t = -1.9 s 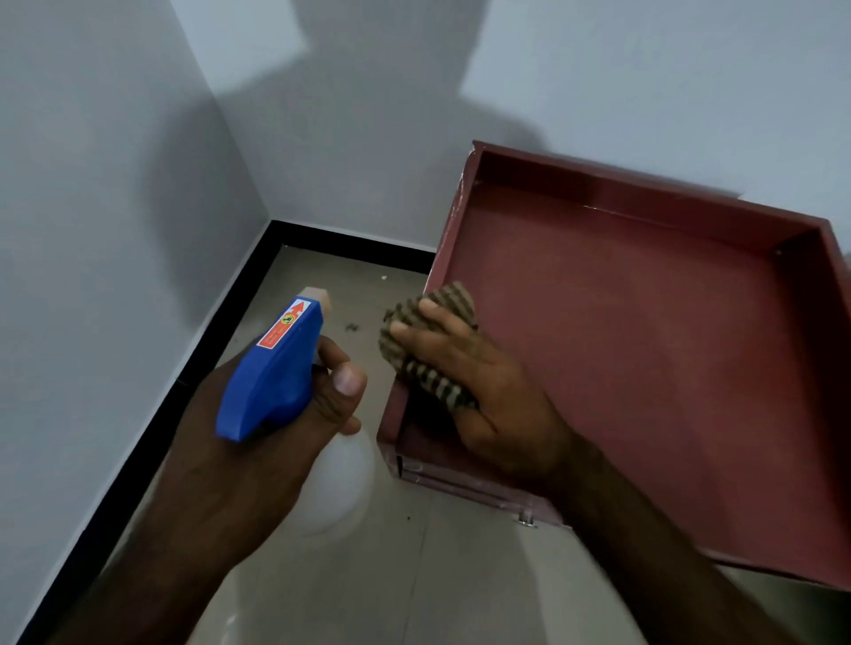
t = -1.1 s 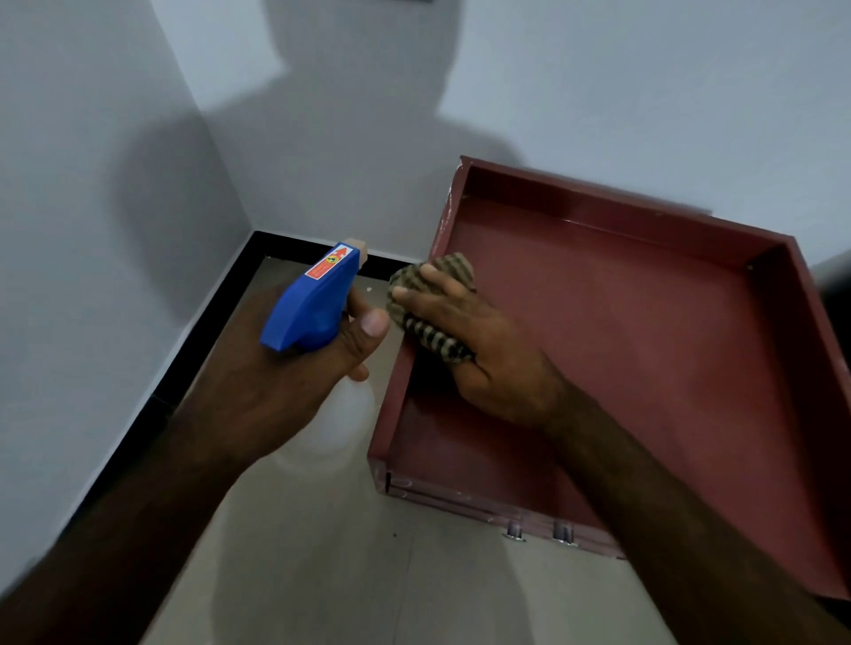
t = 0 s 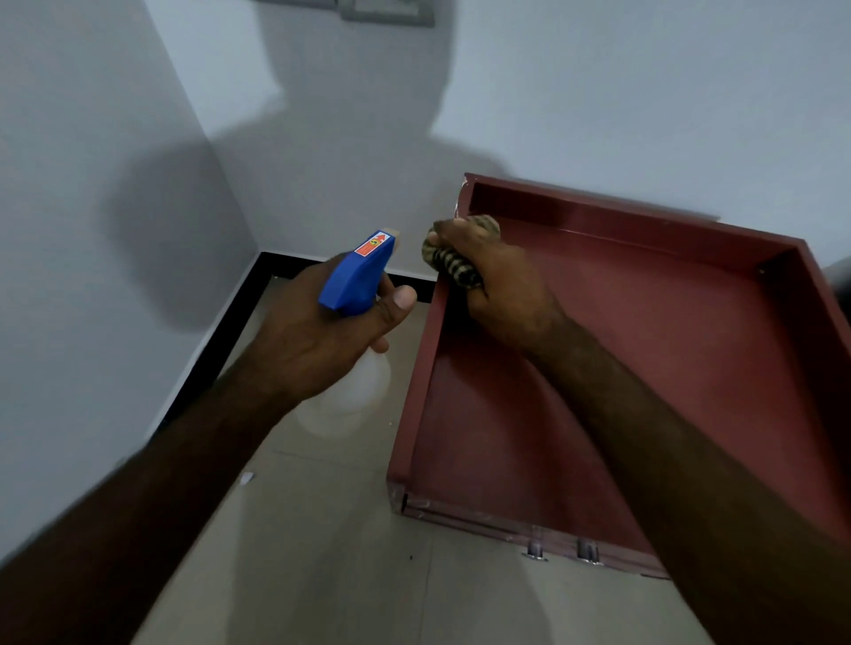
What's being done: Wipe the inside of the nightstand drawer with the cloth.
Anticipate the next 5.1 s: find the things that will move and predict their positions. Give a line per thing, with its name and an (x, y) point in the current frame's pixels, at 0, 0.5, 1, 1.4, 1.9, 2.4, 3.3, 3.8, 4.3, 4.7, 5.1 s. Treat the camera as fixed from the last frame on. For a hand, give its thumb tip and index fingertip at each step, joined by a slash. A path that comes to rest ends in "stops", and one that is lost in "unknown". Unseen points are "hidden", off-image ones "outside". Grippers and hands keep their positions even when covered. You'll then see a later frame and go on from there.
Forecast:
spray bottle with blue trigger head: (352, 309) (371, 286) (373, 293) (376, 290) (365, 261) (499, 227) (711, 415) (726, 569) outside outside outside
checkered olive cloth: (459, 249) (495, 230) (475, 198) (476, 173) (560, 185) (692, 214) (818, 290) (838, 339) outside outside outside
left hand: (411, 286)/(388, 296) (429, 259)/(402, 275) (425, 272)/(401, 280) (428, 267)/(403, 278) (428, 225)/(405, 241) (609, 167)/(558, 206) (820, 379)/(752, 389) unknown
right hand: (475, 280)/(444, 225) (496, 225)/(528, 189) (475, 234)/(460, 175) (484, 210)/(461, 157) (546, 210)/(550, 158) (680, 245)/(688, 188) (837, 285)/(834, 236) outside outside outside outside

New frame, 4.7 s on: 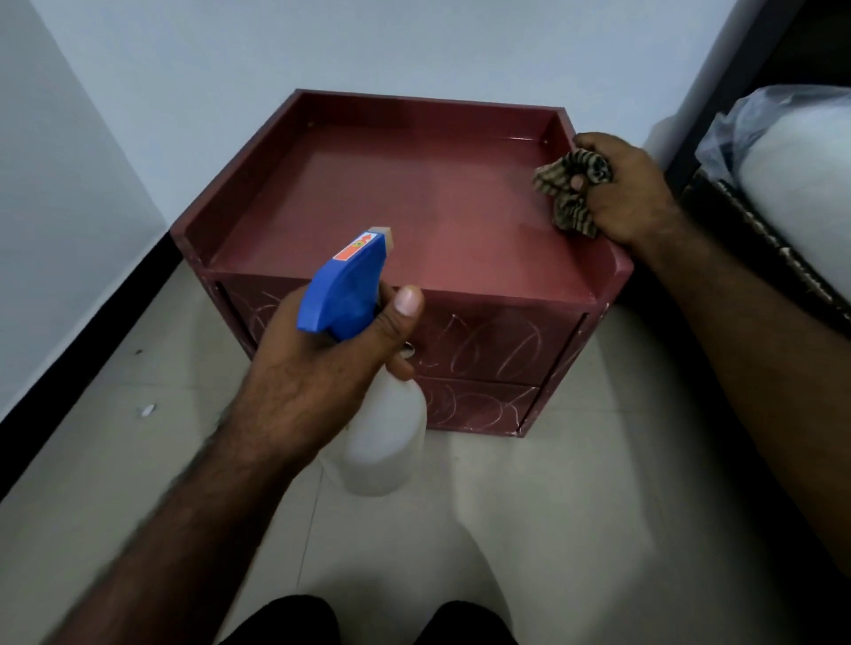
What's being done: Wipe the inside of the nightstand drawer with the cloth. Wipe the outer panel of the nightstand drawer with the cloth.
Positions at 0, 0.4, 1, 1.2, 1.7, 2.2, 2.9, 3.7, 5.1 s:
spray bottle with blue trigger head: (359, 346) (339, 403) (276, 530) (253, 548) (168, 580) (187, 565) (213, 519) stops
checkered olive cloth: (572, 189) (576, 187) (589, 226) (589, 233) (543, 368) (463, 421) (417, 443) (405, 442) (420, 430)
left hand: (423, 286)/(411, 297) (409, 332)/(399, 342) (343, 468)/(332, 468) (318, 493)/(308, 501) (230, 523)/(223, 536) (227, 508)/(234, 509) (238, 470)/(235, 481) (237, 472)/(241, 476) (251, 487)/(248, 477)
right hand: (587, 192)/(570, 148) (592, 190)/(582, 156) (606, 232)/(599, 180) (603, 242)/(599, 188) (549, 357)/(566, 319) (478, 413)/(480, 392) (411, 438)/(427, 413) (405, 436)/(415, 416) (419, 430)/(429, 410)

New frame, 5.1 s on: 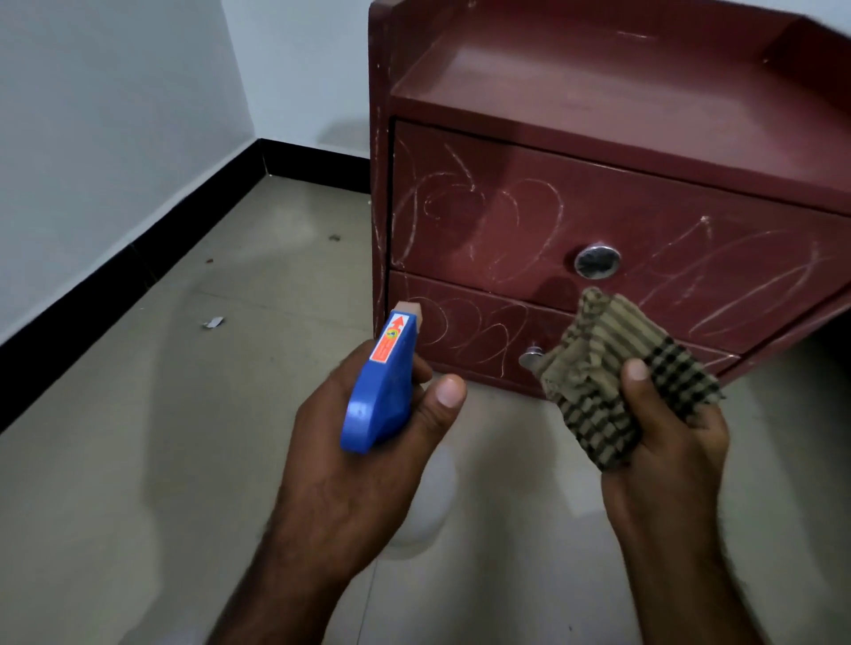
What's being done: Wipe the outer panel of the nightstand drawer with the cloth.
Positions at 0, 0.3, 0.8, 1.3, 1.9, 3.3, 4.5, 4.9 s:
spray bottle with blue trigger head: (392, 415) (463, 484) (567, 618) (693, 640) (830, 532) outside outside (836, 505)
checkered olive cloth: (618, 375) (623, 377) (762, 404) outside outside outside outside outside
left hand: (467, 382)/(432, 376) (531, 428)/(492, 451) (668, 539)/(590, 529) outside/(712, 559) outside/(847, 482) outside outside outside/(848, 458)
right hand: (622, 373)/(633, 351) (624, 364)/(643, 344) (773, 388)/(794, 364) outside outside outside outside outside

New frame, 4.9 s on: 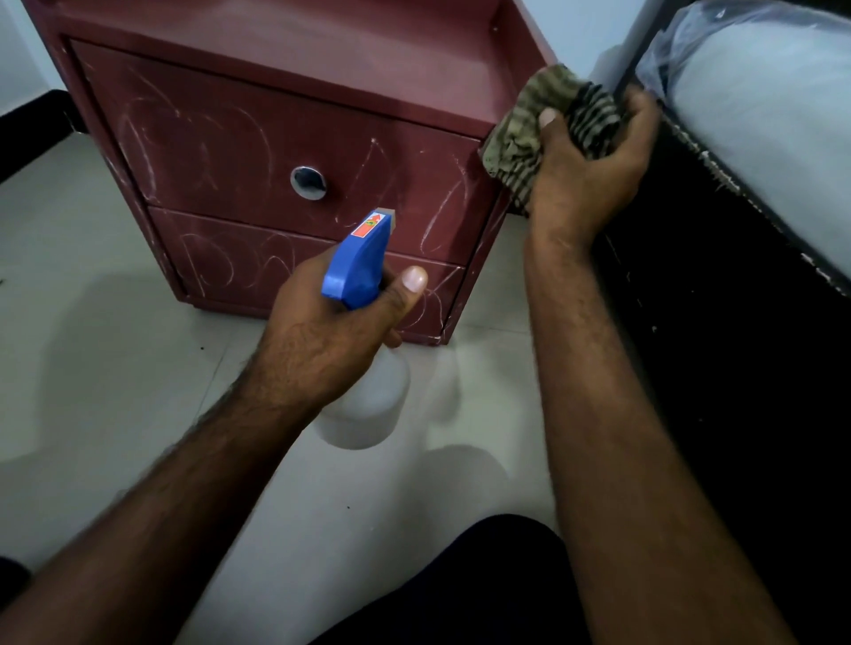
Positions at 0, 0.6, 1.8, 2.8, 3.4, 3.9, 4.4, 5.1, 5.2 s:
spray bottle with blue trigger head: (360, 317) (342, 343) (367, 351) (374, 365) (368, 363) stops
checkered olive cloth: (548, 130) (503, 233) (481, 287) (469, 305) (461, 322) (460, 326) (455, 334) stops
left hand: (421, 264)/(395, 293) (403, 295)/(377, 316) (415, 321)/(399, 336) (418, 339)/(400, 352) (412, 335)/(393, 350) (409, 339)/(392, 355) stops
right hand: (550, 122)/(617, 106) (500, 220)/(554, 203) (480, 275)/(531, 264) (471, 296)/(515, 279) (460, 310)/(500, 288) (457, 317)/(498, 287) (456, 326)/(493, 292) (445, 320)/(490, 294) (445, 321)/(490, 295)

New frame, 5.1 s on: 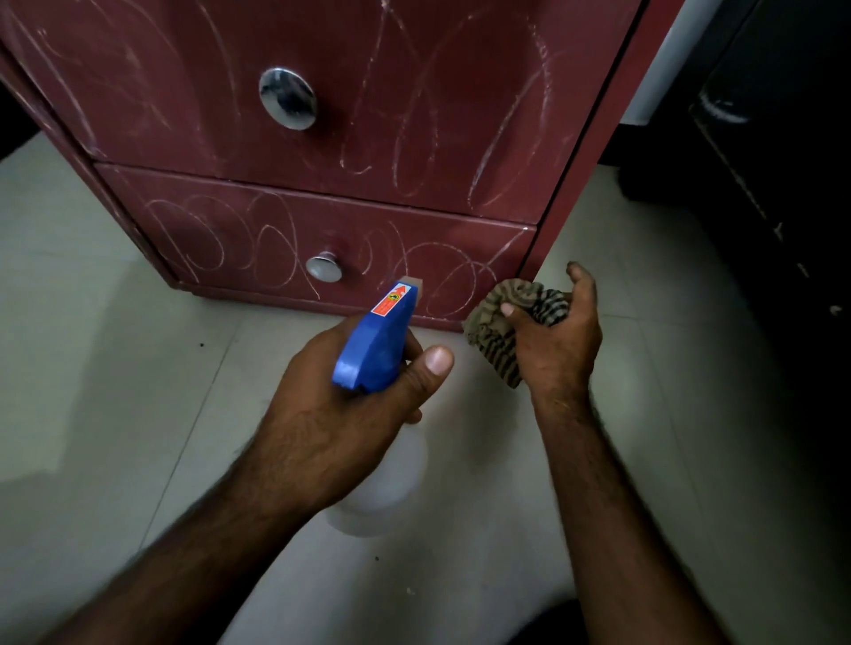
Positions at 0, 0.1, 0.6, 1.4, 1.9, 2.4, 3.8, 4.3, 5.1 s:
spray bottle with blue trigger head: (376, 386) (378, 387) (375, 376) (343, 350) (332, 343) (348, 359) (353, 360) (353, 363) (352, 355)
checkered olive cloth: (512, 323) (510, 324) (505, 341) (486, 354) (468, 351) (500, 319) (489, 329) (488, 317) (515, 272)
left hand: (442, 345)/(419, 357) (446, 347)/(422, 360) (443, 332)/(418, 351) (409, 294)/(394, 319) (393, 283)/(384, 310) (416, 304)/(399, 324) (417, 311)/(401, 335) (427, 300)/(401, 336) (414, 303)/(399, 327)
right hand: (503, 303)/(569, 264) (504, 304)/(568, 266) (492, 318)/(562, 284) (475, 329)/(546, 308) (463, 330)/(532, 319) (488, 320)/(504, 311) (483, 318)/(535, 312) (489, 296)/(554, 292) (521, 252)/(587, 250)

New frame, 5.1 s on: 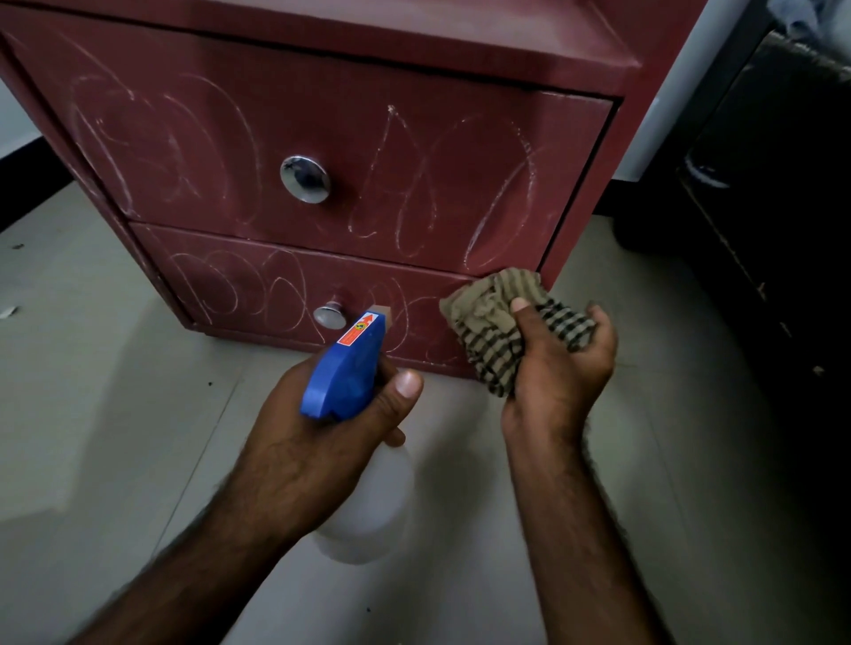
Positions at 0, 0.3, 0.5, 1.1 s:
spray bottle with blue trigger head: (351, 415) (358, 419) (369, 422) (381, 390)
left hand: (408, 372)/(396, 386) (418, 376)/(404, 387) (426, 381)/(412, 392) (449, 352)/(420, 373)

